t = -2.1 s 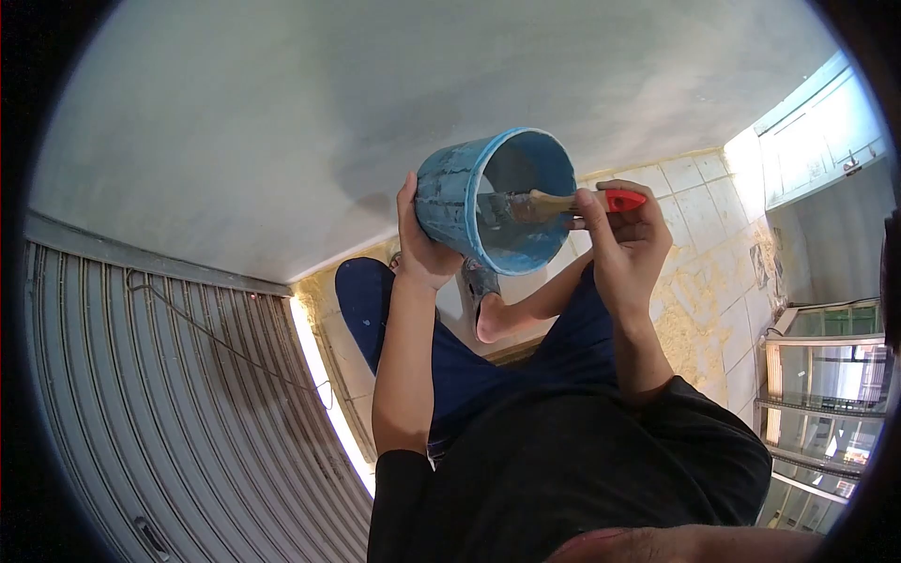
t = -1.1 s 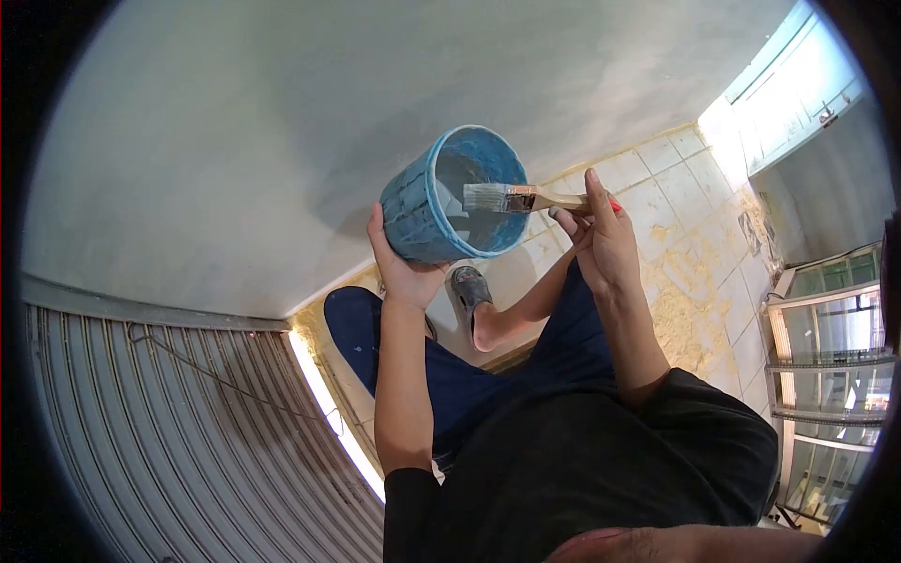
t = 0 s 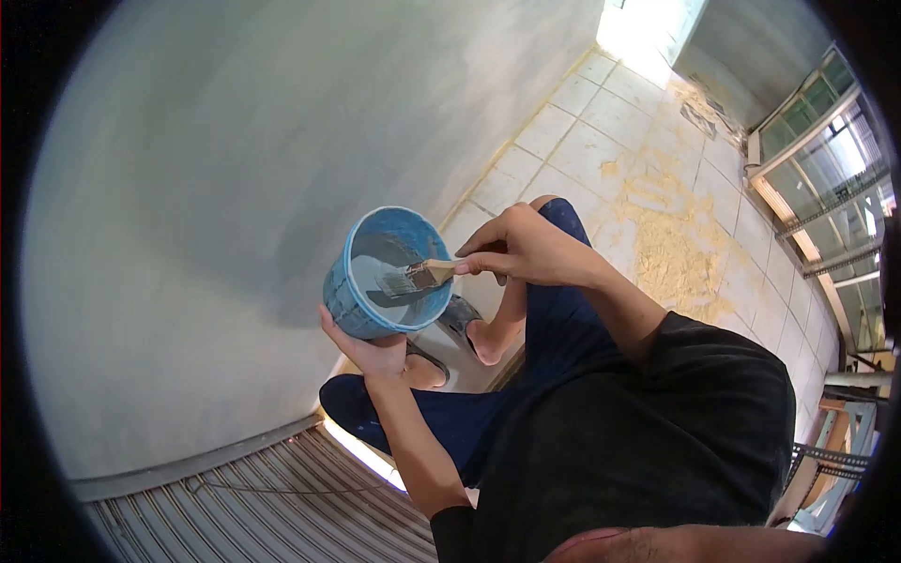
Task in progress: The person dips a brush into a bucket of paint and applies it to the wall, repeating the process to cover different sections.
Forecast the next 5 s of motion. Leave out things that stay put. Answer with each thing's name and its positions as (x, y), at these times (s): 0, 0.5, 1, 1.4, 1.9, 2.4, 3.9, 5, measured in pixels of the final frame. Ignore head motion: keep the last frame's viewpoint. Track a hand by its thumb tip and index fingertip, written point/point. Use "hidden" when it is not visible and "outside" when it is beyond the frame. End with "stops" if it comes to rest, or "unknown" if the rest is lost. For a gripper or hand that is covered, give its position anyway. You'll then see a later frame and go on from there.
blue plastic paint bucket: (390, 273) (398, 266) (400, 266) (393, 265) (359, 273) (360, 268) (346, 268) (293, 313)
paintbrush with red-tipped wooden handle: (441, 270) (454, 247) (451, 232) (488, 154) (470, 127) (486, 111) (421, 172) (418, 204)
left hand: (318, 310)/(346, 269) (332, 304)/(364, 269) (335, 303)/(370, 267) (335, 296)/(362, 266) (394, 292)/(368, 273) (352, 282)/(378, 248) (350, 278)/(377, 243) (306, 333)/(315, 279)
right hand: (464, 264)/(464, 259) (477, 250)/(467, 245) (480, 228)/(469, 246) (497, 159)/(494, 162) (472, 133)/(472, 132) (488, 116)/(489, 118) (432, 184)/(427, 180) (427, 210)/(422, 202)

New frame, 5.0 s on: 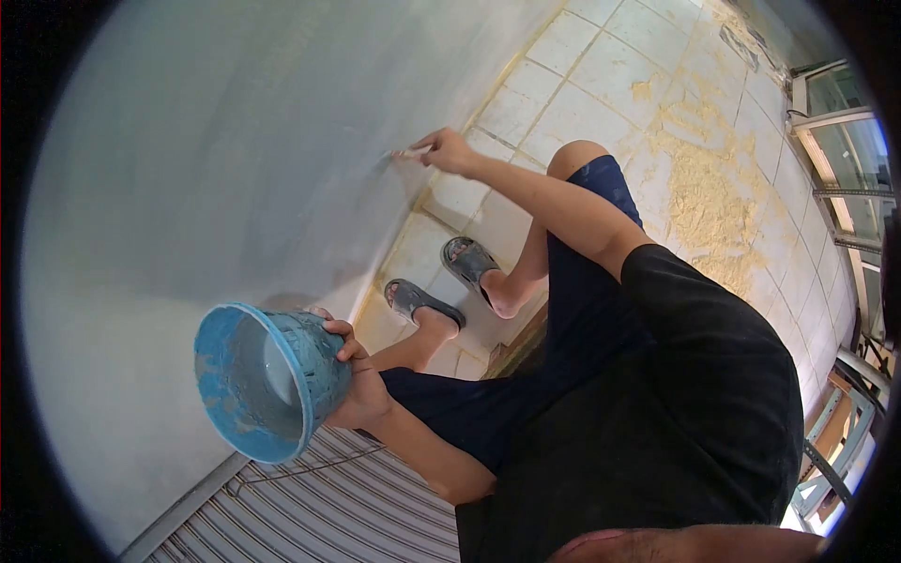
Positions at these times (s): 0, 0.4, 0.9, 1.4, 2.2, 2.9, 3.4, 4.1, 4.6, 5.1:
blue plastic paint bucket: (270, 381) (278, 409) (268, 409) (270, 413) (265, 421) (261, 423) (262, 435) (264, 446) (260, 432) (264, 453)
paintbrush with red-tipped wooden handle: (408, 153) (459, 80) (364, 260) (474, 68) (403, 138) (335, 283) (405, 119) (402, 125) (403, 135) (404, 144)
left hand: (290, 406)/(286, 322) (295, 444)/(285, 368) (289, 453)/(275, 381) (290, 457)/(277, 379) (289, 466)/(268, 393) (294, 474)/(265, 406) (300, 486)/(266, 409) (304, 496)/(268, 421) (294, 484)/(261, 410) (298, 493)/(266, 429)
right hand: (421, 160)/(413, 149) (458, 94)/(461, 85) (372, 263)/(372, 258) (469, 65)/(480, 73) (410, 143)/(408, 134) (353, 290)/(353, 287) (417, 139)/(417, 134) (399, 142)/(407, 129) (316, 331)/(316, 323) (410, 163)/(417, 150)

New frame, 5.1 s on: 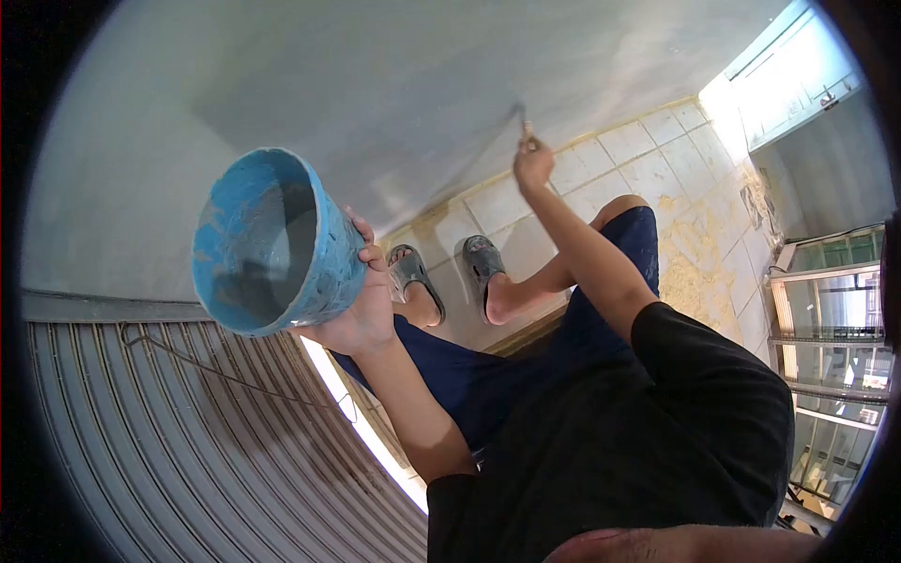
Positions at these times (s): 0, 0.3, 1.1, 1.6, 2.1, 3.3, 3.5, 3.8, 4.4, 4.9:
blue plastic paint bucket: (276, 243) (273, 243) (286, 229) (288, 228) (295, 218) (258, 262) (263, 253) (261, 258) (272, 244) (299, 208)
paintbrush with red-tipped wooden handle: (525, 125) (377, 233) (458, 155) (478, 163) (426, 203) (432, 171) (376, 210) (489, 143) (501, 114) (408, 197)
left hand: (273, 325)/(300, 221) (274, 323)/(289, 221) (288, 299)/(304, 206) (289, 300)/(307, 204) (290, 291)/(310, 199) (265, 338)/(272, 239) (267, 335)/(277, 233) (261, 344)/(274, 237) (282, 336)/(288, 226) (282, 284)/(310, 193)
right hand: (522, 139)/(528, 136) (380, 230)/(381, 231) (451, 167)/(452, 168) (485, 175)/(480, 172) (430, 208)/(428, 206) (429, 183)/(429, 184) (385, 220)/(384, 218) (477, 150)/(483, 149) (494, 124)/(495, 121) (416, 206)/(415, 198)

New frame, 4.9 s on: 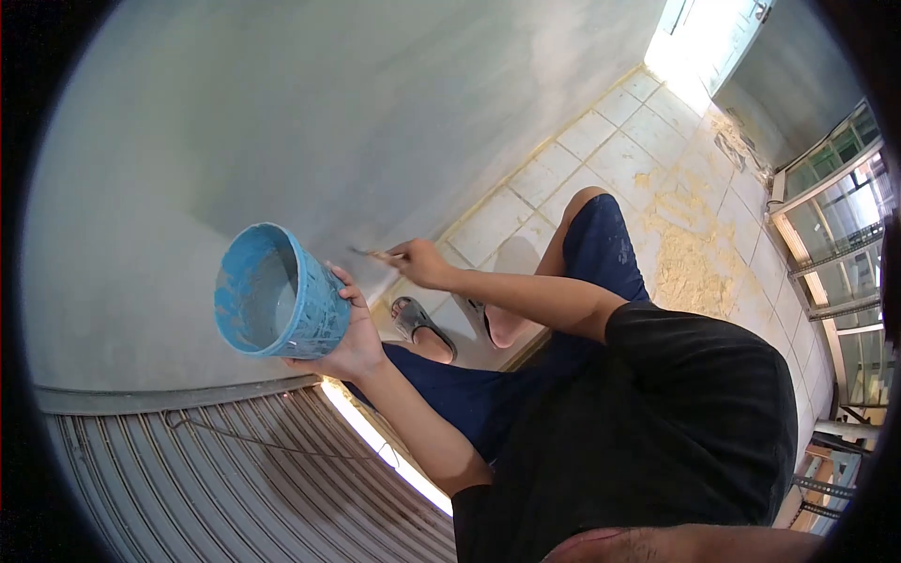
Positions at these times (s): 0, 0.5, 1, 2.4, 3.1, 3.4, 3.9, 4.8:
blue plastic paint bucket: (280, 293) (315, 262) (356, 242) (423, 258) (428, 261) (426, 260) (429, 258) (430, 248)
paintbrush with red-tipped wooden handle: (380, 256) (490, 266) (530, 190) (407, 241) (373, 292) (406, 274) (434, 270) (442, 243)
left hand: (281, 353)/(286, 279) (300, 322)/(327, 251) (316, 302)/(353, 238) (336, 289)/(366, 253) (341, 279)/(376, 249) (337, 275)/(375, 246) (336, 277)/(367, 247) (343, 268)/(380, 240)
right hand: (389, 262)/(388, 255) (506, 269)/(498, 272) (551, 188)/(553, 181) (445, 248)/(429, 237) (420, 309)/(395, 299) (447, 283)/(427, 272) (469, 272)/(454, 260) (468, 239)/(455, 221)

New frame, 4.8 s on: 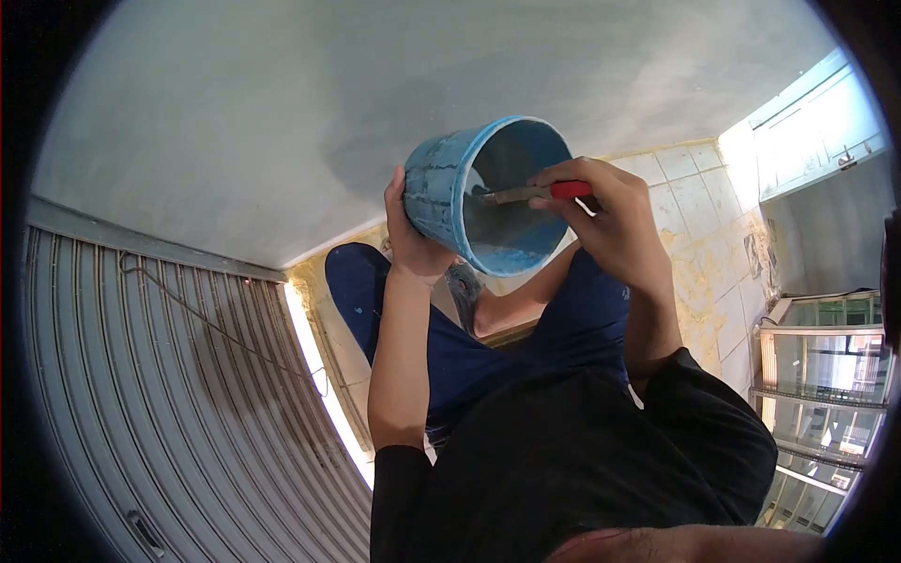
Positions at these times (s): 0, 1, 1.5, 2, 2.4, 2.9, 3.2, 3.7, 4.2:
blue plastic paint bucket: (487, 196) (480, 185) (478, 174) (481, 170) (489, 177) (518, 176) (544, 168) (570, 161) (588, 175)
paintbrush with red-tipped wooden handle: (521, 194) (529, 172) (533, 169) (554, 166) (571, 173) (604, 179) (621, 170) (640, 170) (676, 188)
left hand: (390, 173)/(442, 163) (387, 180)/(436, 155) (389, 174)/(435, 154) (392, 171)/(435, 149) (410, 168)/(444, 153) (455, 162)/(482, 153) (486, 151)/(509, 146) (514, 145)/(542, 142) (538, 148)/(557, 148)
right hand: (545, 203)/(546, 181) (539, 157)/(559, 153) (549, 171)/(558, 156) (570, 168)/(578, 156) (605, 162)/(599, 165) (641, 179)/(633, 180) (661, 178)/(648, 180) (676, 181)/(667, 176) (693, 207)/(686, 193)

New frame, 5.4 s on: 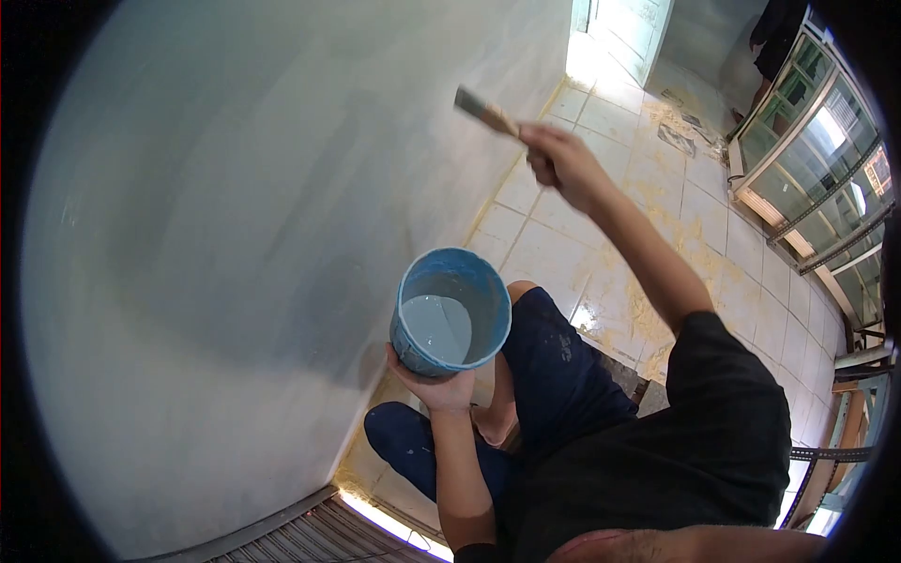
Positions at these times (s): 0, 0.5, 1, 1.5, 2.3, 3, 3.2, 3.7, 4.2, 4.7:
blue plastic paint bucket: (450, 312) (419, 344) (416, 344) (415, 344) (413, 344) (412, 345) (405, 344) (404, 345) (407, 330) (389, 353)
paintbrush with red-tipped wooden handle: (498, 121) (459, 52) (470, 36) (472, 25) (462, 46) (478, 51) (438, 96) (505, 61) (434, 151) (469, 91)
left hand: (384, 350)/(412, 309) (371, 372)/(390, 334) (377, 374)/(394, 334) unknown
right hand: (527, 131)/(512, 132) (463, 58)/(461, 58) (468, 35)/(472, 47) (470, 22)/(468, 36) (457, 38)/(459, 55) (473, 41)/(470, 63) (436, 96)/(436, 102) (498, 57)/(508, 65) (453, 161)/(449, 153) (466, 99)/(469, 91)

